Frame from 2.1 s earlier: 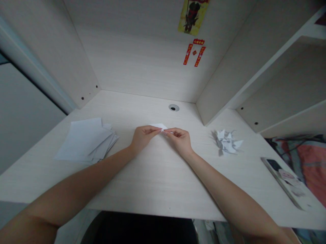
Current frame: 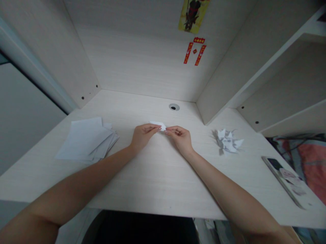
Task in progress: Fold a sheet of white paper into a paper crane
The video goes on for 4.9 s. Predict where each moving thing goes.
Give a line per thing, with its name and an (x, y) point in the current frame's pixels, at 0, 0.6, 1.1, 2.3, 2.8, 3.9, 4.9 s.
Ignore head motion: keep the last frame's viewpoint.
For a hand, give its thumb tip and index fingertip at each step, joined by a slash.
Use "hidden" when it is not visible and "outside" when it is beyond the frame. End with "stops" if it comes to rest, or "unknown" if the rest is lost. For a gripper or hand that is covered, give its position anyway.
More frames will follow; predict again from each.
white folded paper crane: (161, 126) (161, 126) (161, 128) (161, 129) (161, 126) (160, 133) (164, 130)
left hand: (160, 129)/(161, 127) (161, 128)/(160, 127) (161, 131)/(157, 128) (159, 129)/(150, 128) (162, 131)/(153, 124) (158, 132)/(157, 130) (161, 131)/(163, 130)

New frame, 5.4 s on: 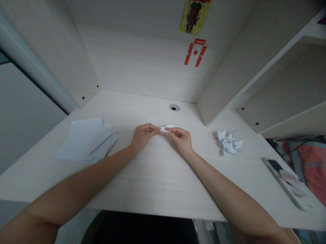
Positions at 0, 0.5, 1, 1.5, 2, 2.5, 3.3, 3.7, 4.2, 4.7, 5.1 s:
left hand: (161, 131)/(160, 131) (161, 131)/(160, 131) (162, 131)/(160, 131) (162, 131)/(161, 128) (162, 131)/(162, 128) (162, 131)/(162, 128) (162, 131)/(160, 125) (161, 130)/(160, 127) (161, 130)/(159, 121) (159, 128)/(158, 119) (162, 132)/(161, 130)
right hand: (166, 134)/(166, 130) (167, 132)/(167, 131) (168, 131)/(167, 129) (168, 131)/(168, 129) (168, 130)/(168, 129) (169, 130)/(170, 129) (166, 133)/(165, 128) (166, 132)/(166, 128) (167, 132)/(165, 129) (167, 132)/(166, 128) (166, 133)/(174, 131)

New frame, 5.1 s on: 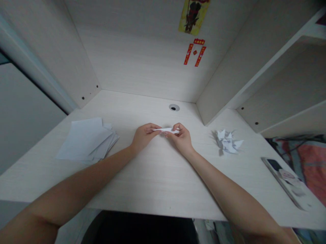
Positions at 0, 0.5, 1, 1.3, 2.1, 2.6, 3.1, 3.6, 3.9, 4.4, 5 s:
left hand: (162, 132)/(160, 129) (162, 131)/(160, 130) (163, 134)/(163, 133) (164, 135)/(163, 135) (166, 136)/(165, 137) (164, 133)/(163, 133) (161, 131)/(160, 129) (162, 133)/(159, 131) stops
right hand: (166, 133)/(173, 131) (167, 131)/(171, 125) (167, 131)/(170, 120) (167, 131)/(167, 134) (171, 128)/(169, 130) (169, 129)/(166, 131) (166, 131)/(166, 135) (165, 131)/(164, 133) (166, 132)/(163, 131) stops

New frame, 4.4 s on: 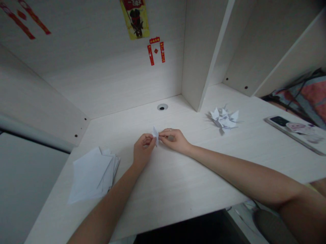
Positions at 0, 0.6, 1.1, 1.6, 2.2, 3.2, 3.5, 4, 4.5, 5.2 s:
left hand: (156, 139)/(154, 139) (158, 140)/(156, 139) (156, 138)/(155, 138) (157, 139)/(157, 139) (157, 140)/(157, 138) (151, 136)/(153, 136) (151, 137)/(153, 138) (153, 137)/(154, 141) (152, 135)/(153, 141) (150, 134)/(152, 138)
right hand: (160, 138)/(155, 137) (160, 139)/(155, 135) (160, 139)/(154, 135) (161, 137)/(158, 136) (159, 138)/(158, 137) (157, 140)/(156, 140) (157, 139)/(158, 142) (156, 141)/(159, 146) stops

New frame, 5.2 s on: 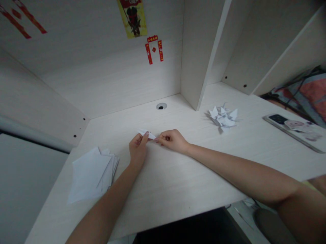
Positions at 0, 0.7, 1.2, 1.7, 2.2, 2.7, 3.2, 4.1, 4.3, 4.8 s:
white folded paper crane: (150, 136) (150, 134) (152, 136) (153, 137) (153, 138) (150, 138) (150, 138) (153, 138) (154, 138) (156, 137)
left hand: (149, 134)/(151, 137) (151, 134)/(151, 134) (154, 136)/(154, 139) (154, 138)/(155, 140) (154, 137)/(156, 139) (152, 136)/(147, 128) (152, 136)/(143, 126) (151, 137)/(154, 131) (152, 138)/(154, 130) (156, 140)/(157, 134)
right hand: (155, 140)/(159, 145) (155, 142)/(159, 146) (155, 143)/(162, 147) (155, 144)/(162, 148) (155, 144)/(158, 148) (157, 141)/(155, 140) (157, 143)/(154, 139) (156, 143)/(156, 138) (157, 141)/(157, 136) (158, 135)/(159, 136)

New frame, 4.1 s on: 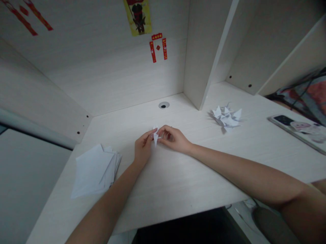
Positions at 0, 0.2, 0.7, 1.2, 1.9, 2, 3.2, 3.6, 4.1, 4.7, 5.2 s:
left hand: (153, 135)/(157, 130) (154, 136)/(157, 129) (158, 138)/(160, 132) (158, 137)/(158, 133) (157, 137)/(154, 128) (157, 137)/(149, 124) (157, 135)/(157, 134) (158, 136)/(155, 129) stops
right hand: (158, 141)/(159, 136) (159, 139)/(160, 134) (160, 133)/(161, 134) (160, 133)/(161, 135) stops

